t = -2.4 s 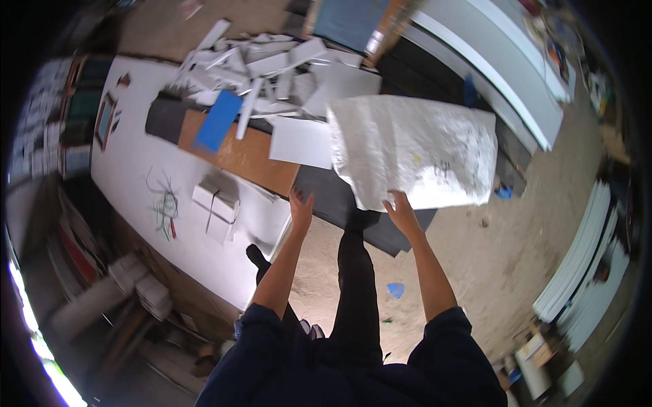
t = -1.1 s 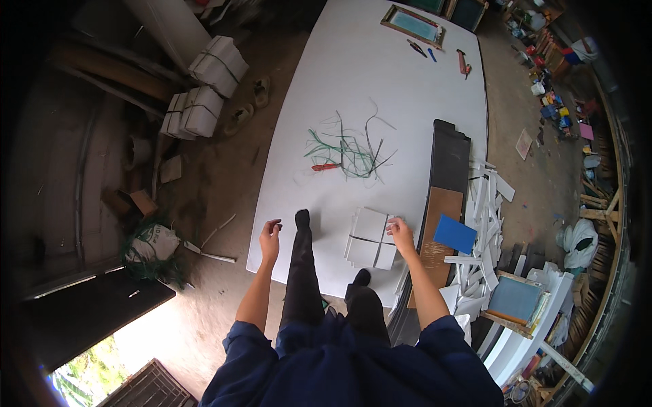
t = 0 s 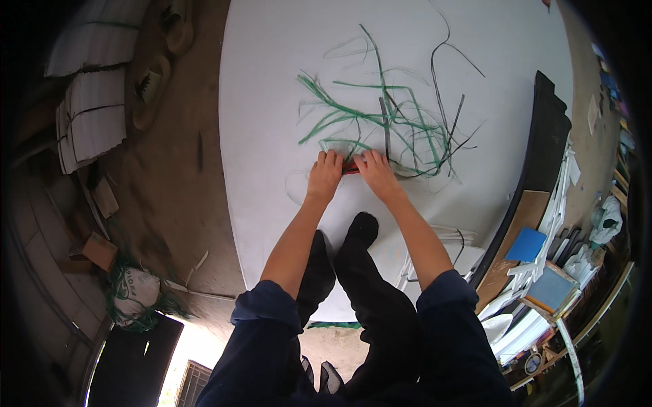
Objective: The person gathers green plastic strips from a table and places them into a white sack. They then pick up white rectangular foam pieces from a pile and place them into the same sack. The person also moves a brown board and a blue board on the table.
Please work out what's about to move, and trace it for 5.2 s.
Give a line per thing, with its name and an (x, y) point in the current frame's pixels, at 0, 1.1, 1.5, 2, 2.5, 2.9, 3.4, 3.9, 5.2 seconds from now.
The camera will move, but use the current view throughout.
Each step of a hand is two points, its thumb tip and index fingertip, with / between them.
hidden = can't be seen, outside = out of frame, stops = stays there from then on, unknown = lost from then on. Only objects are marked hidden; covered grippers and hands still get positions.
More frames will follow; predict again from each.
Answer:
red utility knife: (349, 170) hidden hidden outside (483, 389) (518, 323) (516, 259) (532, 289) outside
blue rectangular board: (526, 245) (526, 245) (526, 245) (526, 245) (526, 245) (526, 245) (526, 246) (535, 278) outside

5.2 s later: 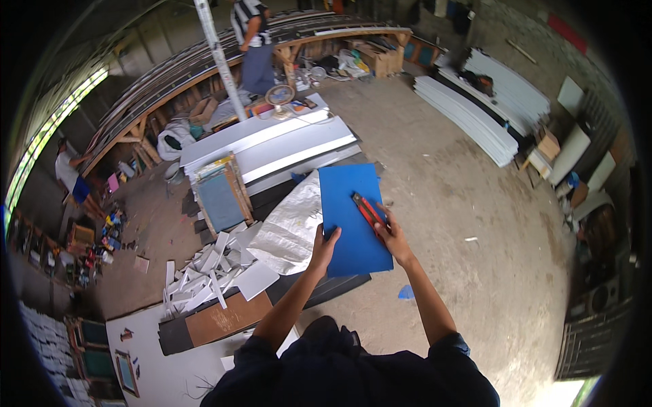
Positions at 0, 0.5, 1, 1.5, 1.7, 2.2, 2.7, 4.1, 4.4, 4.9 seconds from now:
red utility knife: (369, 213) (431, 176) (422, 131) (372, 105) (350, 106) (307, 110) (291, 132) stops
blue rectangular board: (356, 219) (418, 180) (413, 138) (370, 115) (348, 114) (308, 117) (293, 138) stops
left hand: (339, 228)/(333, 223) (408, 186)/(400, 183) (409, 144)/(398, 145) (367, 120)/(352, 124) (347, 120)/(332, 124) (312, 128)/(299, 128) (303, 147)/(294, 150) (355, 178)/(355, 190) (412, 201)/(420, 213) (431, 217)/(435, 227)
right hand: (376, 225)/(378, 207) (437, 187)/(442, 172) (429, 136)/(428, 128) (378, 106)/(374, 101) (354, 107)/(351, 104) (316, 113)/(309, 106) (299, 131)/(291, 128) (317, 141)/(314, 142) (340, 172)/(338, 175) (350, 192)/(350, 193)

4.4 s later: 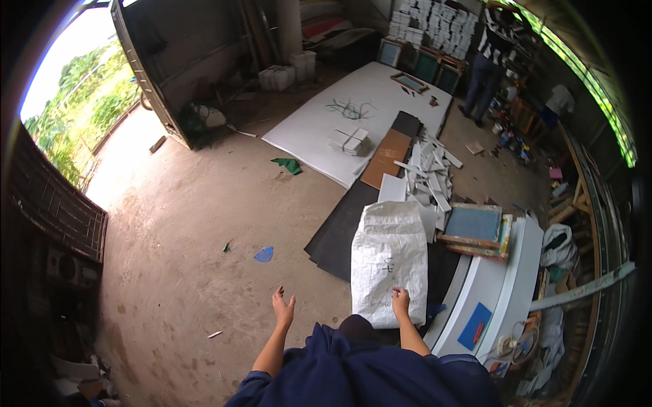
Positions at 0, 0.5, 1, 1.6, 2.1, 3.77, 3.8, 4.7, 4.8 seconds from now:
tied bundle of white sheets: (349, 140) (349, 140) (349, 140) (349, 140) (349, 140) (298, 58) (296, 57) (272, 66) (272, 67)
left hand: (294, 298)/(279, 286) (267, 309)/(259, 303) (250, 216)/(249, 213) (282, 148)/(282, 148) (301, 138)/(301, 137) (292, 62)/(289, 59) (290, 61)/(287, 58) (268, 67)/(266, 67) (269, 69)/(266, 68)
right hand: (394, 292)/(394, 289) (373, 299)/(372, 301) (357, 221)/(356, 221) (346, 209)/(346, 211) (353, 167)/(353, 169) (303, 55)/(302, 54) (301, 54)/(300, 53) (274, 67)/(275, 65) (275, 68)/(276, 65)

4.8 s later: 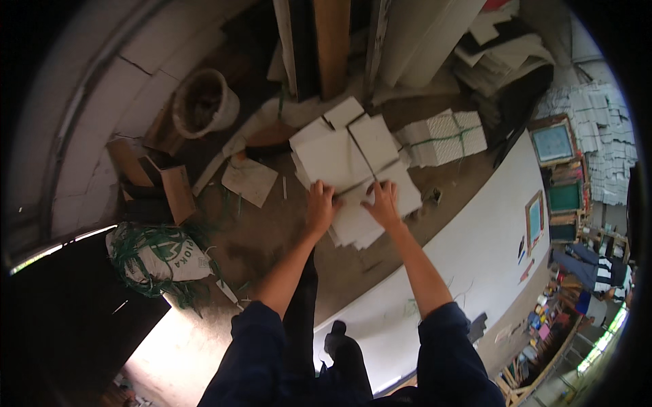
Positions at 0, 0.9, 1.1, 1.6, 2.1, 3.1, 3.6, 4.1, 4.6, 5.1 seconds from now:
tied bundle of white sheets: (356, 181) (365, 161) stops
bunch of green plastic strips: (435, 308) (435, 308) (435, 308) (435, 308) (435, 308) (431, 304) (434, 308) (445, 331) (443, 350) (435, 320)
left hand: (342, 203)/(334, 194) (374, 254)/(374, 227) (396, 290)/(403, 268) (427, 329)/(442, 315) (420, 330)/(434, 318) (422, 307)/(422, 295) (430, 311)/(430, 307) (435, 329)/(443, 322) (432, 348)/(440, 346) (425, 307)/(431, 304)
right hand: (364, 204)/(371, 191) (412, 287)/(419, 282) (421, 338)/(427, 336) (419, 372)/(420, 372) (427, 363)/(429, 362) (421, 313)/(435, 310) (425, 311)/(436, 306) (445, 335)/(450, 332) (448, 346)/(447, 345) (438, 316)/(440, 313)

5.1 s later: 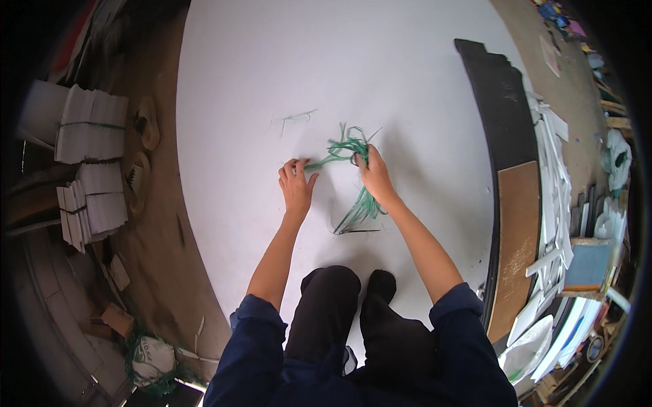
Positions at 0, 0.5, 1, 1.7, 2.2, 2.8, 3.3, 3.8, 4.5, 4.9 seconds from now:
bunch of green plastic strips: (357, 168) (375, 178) (415, 240) (485, 352) (465, 336) (468, 340) (460, 352) (469, 354) (500, 337) (496, 375)
bunch of narrow white foam strips: (475, 309) (475, 309) (475, 309) (475, 309) (475, 312) (469, 323) (465, 335) (476, 336) (505, 340) (513, 374)
square white foam sheet: (525, 318) (525, 318) (525, 318) (525, 318) (525, 318) (525, 318) (525, 318) (525, 318) (520, 318) (516, 345)
left hand: (315, 175)/(308, 160) (351, 227)/(340, 203) (402, 228)/(397, 223) (474, 318)/(475, 313) (461, 307)/(479, 306) (459, 315)/(470, 316) (459, 329)/(476, 328) (471, 329)/(487, 326) (504, 319)/(511, 304) (494, 348)/(503, 328)
right hand: (357, 155)/(362, 145) (377, 167)/(379, 156) (414, 240)/(421, 223) (484, 349)/(496, 345) (458, 324)/(465, 319) (457, 325)/(467, 320) (451, 341)/(461, 336) (458, 346)/(468, 341) (502, 329)/(497, 332) (506, 362)/(506, 362)

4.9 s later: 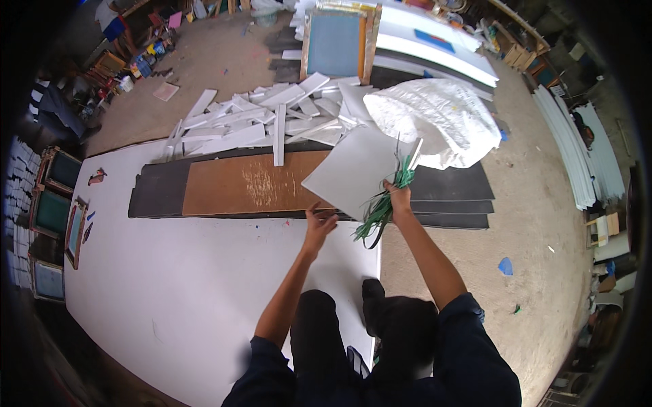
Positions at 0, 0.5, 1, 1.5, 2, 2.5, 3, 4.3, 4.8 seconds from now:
bunch of green plastic strips: (387, 201) (438, 189) (434, 172) (424, 164) (414, 156) (439, 110) (469, 106) hidden hidden
bunch of narrow white foam strips: (412, 161) (448, 154) hidden hidden hidden hidden hidden hidden hidden
square white foam sheet: (357, 173) (400, 167) (406, 152) hidden hidden hidden hidden hidden hidden
white woven sack: (436, 122) (436, 122) (436, 122) (428, 136) (432, 127) (447, 106) (467, 108) (434, 127) (434, 127)
bunch of flat white foam pieces: (356, 102) (356, 102) (356, 102) (356, 102) (356, 102) (356, 102) (356, 102) (364, 116) (348, 119)
left hand: (336, 217)/(319, 204) (341, 149)/(330, 139) (386, 113)/(388, 103) (385, 139)/(385, 134) (373, 163)/(356, 153) (395, 111)/(391, 90) (409, 110)/(400, 103) (345, 123)/(335, 115) (319, 145)/(314, 142)
right hand: (384, 180)/(390, 178) (429, 176)/(425, 178) (435, 161)/(430, 163) (416, 156)/(416, 160) (441, 176)/(456, 168) (502, 108)/(503, 107) (509, 109)/(508, 99) (374, 124)/(396, 133) (357, 136)/(361, 141)

